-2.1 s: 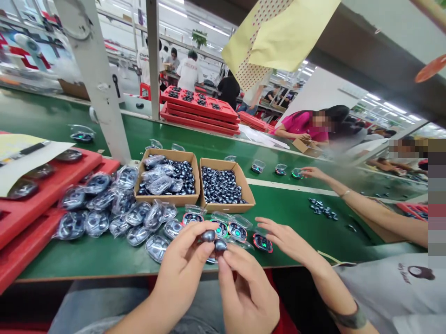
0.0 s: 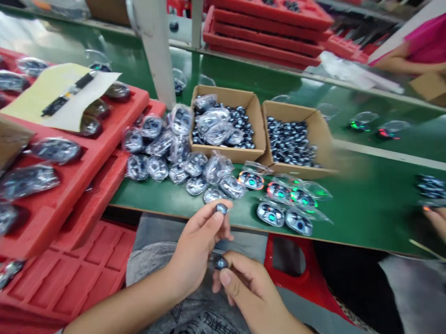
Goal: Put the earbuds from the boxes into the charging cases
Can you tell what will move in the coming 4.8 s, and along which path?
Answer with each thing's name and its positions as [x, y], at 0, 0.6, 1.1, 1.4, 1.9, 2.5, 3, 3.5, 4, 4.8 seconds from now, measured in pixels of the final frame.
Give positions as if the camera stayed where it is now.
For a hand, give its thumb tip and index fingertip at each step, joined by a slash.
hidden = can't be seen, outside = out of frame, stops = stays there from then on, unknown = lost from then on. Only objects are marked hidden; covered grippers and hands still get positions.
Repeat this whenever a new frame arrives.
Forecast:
dark blue earbud: [221, 209] [308, 215] [368, 219] [368, 219] hidden hidden hidden hidden hidden hidden
dark blue earbud: [221, 263] [313, 227] [321, 225] [322, 215] hidden hidden hidden hidden hidden hidden
clear-lidded charging case: [251, 179] [251, 179] [251, 179] [251, 181] [252, 185] [254, 189] [286, 192] [367, 172] [363, 173] [363, 173]
clear-lidded charging case: [279, 191] [279, 191] [279, 191] [279, 191] [279, 191] [320, 192] [375, 190] stops
clear-lidded charging case: [304, 199] [304, 199] [304, 199] [301, 196] [327, 181] [355, 165] stops
clear-lidded charging case: [271, 213] [271, 213] [271, 213] [271, 213] [271, 213] [271, 213] [281, 220] [364, 203] [371, 197] [371, 197]
clear-lidded charging case: [299, 222] [299, 222] [299, 222] [306, 214] [347, 200] [412, 178] hidden hidden hidden hidden
clear-lidded charging case: hidden hidden hidden hidden hidden hidden hidden [234, 190] [231, 190] [270, 199]
left hand: [221, 213]/[231, 209] [312, 222]/[308, 221] [279, 207]/[287, 193] [281, 200]/[285, 189] [270, 199]/[279, 185] [264, 171]/[267, 174] [299, 180]/[299, 183] [378, 194]/[387, 186] [210, 222]/[219, 215] [273, 216]/[269, 186]
right hand: [223, 268]/[220, 289] [322, 228]/[322, 240] [334, 210]/[326, 208] [333, 197]/[316, 194] unknown

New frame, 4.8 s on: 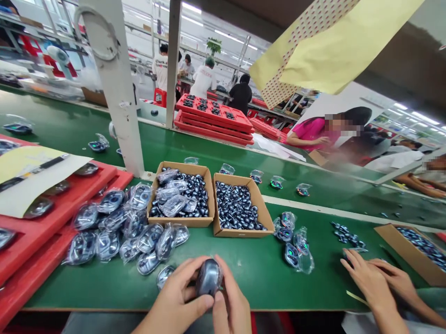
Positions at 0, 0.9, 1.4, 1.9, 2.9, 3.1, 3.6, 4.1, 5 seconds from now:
clear-lidded charging case: [208, 277] [244, 269] [250, 260] stops
clear-lidded charging case: [166, 276] [166, 276] [209, 252] [207, 281] [228, 262] [231, 258] stops
clear-lidded charging case: hidden hidden [176, 238] [176, 238] [200, 239] [194, 287] [201, 286] [191, 307] [202, 259]
left hand: [209, 299]/[212, 259] [190, 272]/[189, 241] [198, 277]/[213, 257] [200, 304]/[214, 267] [188, 243]/[204, 228] [200, 291]/[210, 268] [192, 308]/[197, 287] [180, 332]/[199, 288] [187, 265]/[190, 241]
right hand: [218, 291]/[217, 260] [258, 256]/[250, 246] [217, 270]/[215, 249] [211, 304]/[209, 267] [218, 259]/[216, 236] [201, 270]/[196, 246] [200, 295]/[199, 256] outside/[189, 271] [215, 252]/[208, 243]

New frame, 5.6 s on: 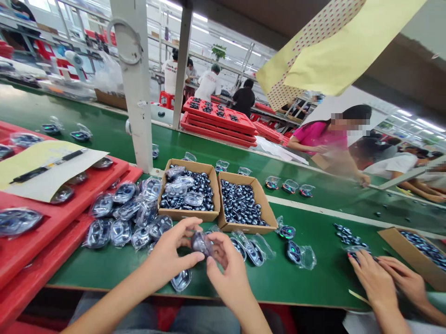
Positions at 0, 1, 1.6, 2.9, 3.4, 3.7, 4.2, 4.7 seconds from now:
clear-lidded charging case: [202, 245] [207, 313] [234, 277] hidden [232, 278] stops
clear-lidded charging case: [180, 279] [180, 279] [183, 278] [201, 269] [205, 273] stops
clear-lidded charging case: [194, 199] [194, 199] [194, 199] hidden [200, 221] [185, 257] [185, 263] [187, 240]
left hand: [199, 256]/[206, 227] [197, 327]/[207, 303] [168, 284]/[190, 266] [189, 216]/[200, 207] [195, 227]/[213, 210] [180, 272]/[190, 231] [177, 275]/[193, 239] [174, 195]/[182, 185]
right hand: [209, 262]/[207, 239] [227, 298]/[216, 283] [249, 273]/[246, 264] [211, 260]/[205, 251] [220, 259]/[217, 241] [199, 276]/[196, 252] [206, 256]/[190, 249] [194, 228]/[195, 221]

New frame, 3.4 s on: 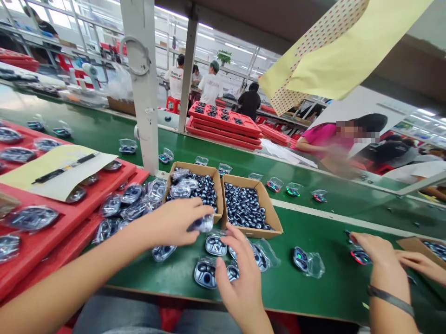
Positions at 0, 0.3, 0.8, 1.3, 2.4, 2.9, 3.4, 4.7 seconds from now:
clear-lidded charging case: [202, 223] [188, 257] [188, 263] [191, 241] stops
clear-lidded charging case: [180, 191] [180, 191] [180, 191] [183, 188] [161, 309] [175, 284] [185, 270] [182, 271]
left hand: [197, 228]/[215, 212] [181, 271]/[192, 232] [178, 274]/[194, 240] [178, 197]/[186, 187] [152, 321]/[163, 295] [165, 293]/[171, 268] [171, 281]/[181, 263] [195, 213]/[188, 212]
right hand: [221, 260]/[218, 242] [200, 276]/[197, 252] [207, 257]/[192, 249] [197, 229]/[198, 222] [173, 328]/[166, 272] [190, 264]/[180, 244] [246, 235]/[241, 225] [233, 195]/[237, 196]

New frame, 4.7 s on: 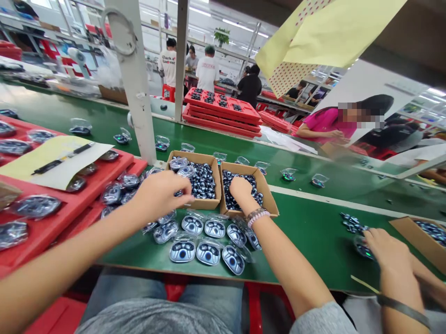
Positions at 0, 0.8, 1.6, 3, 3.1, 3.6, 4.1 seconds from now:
left hand: [192, 197]/[185, 197] [181, 198]/[186, 196] [198, 181]/[202, 180] [193, 211]/[190, 214] [194, 213]/[190, 213] [209, 191]/[209, 186] [204, 181]/[209, 170]
right hand: [231, 182]/[235, 182] [233, 208]/[233, 206] [233, 189]/[236, 186] [264, 239]/[255, 239] [268, 244]/[261, 247] [231, 195]/[233, 188] [239, 189]/[238, 182]

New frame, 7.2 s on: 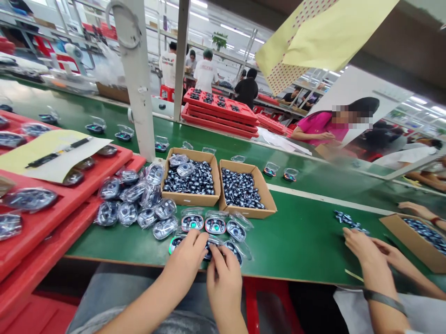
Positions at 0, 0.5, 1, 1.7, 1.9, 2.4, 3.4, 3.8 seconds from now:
dark blue earbud: hidden hidden hidden [221, 227] [232, 246] [236, 254] [230, 250] [230, 250]
dark blue earbud: hidden hidden hidden [265, 255] [264, 275] [247, 259] [241, 258] [241, 258]
left hand: [201, 250]/[209, 243] [205, 184]/[206, 177] [210, 177]/[212, 178] [224, 235]/[222, 225] [230, 250]/[234, 245] [237, 251]/[234, 251] [214, 177]/[215, 177] [226, 212]/[234, 207]
right hand: [215, 261]/[210, 248] [250, 191]/[249, 185] [253, 185]/[249, 183] [267, 251]/[263, 246] [268, 272]/[258, 263] [240, 258]/[245, 257] [248, 185]/[244, 181] [267, 223]/[265, 219]

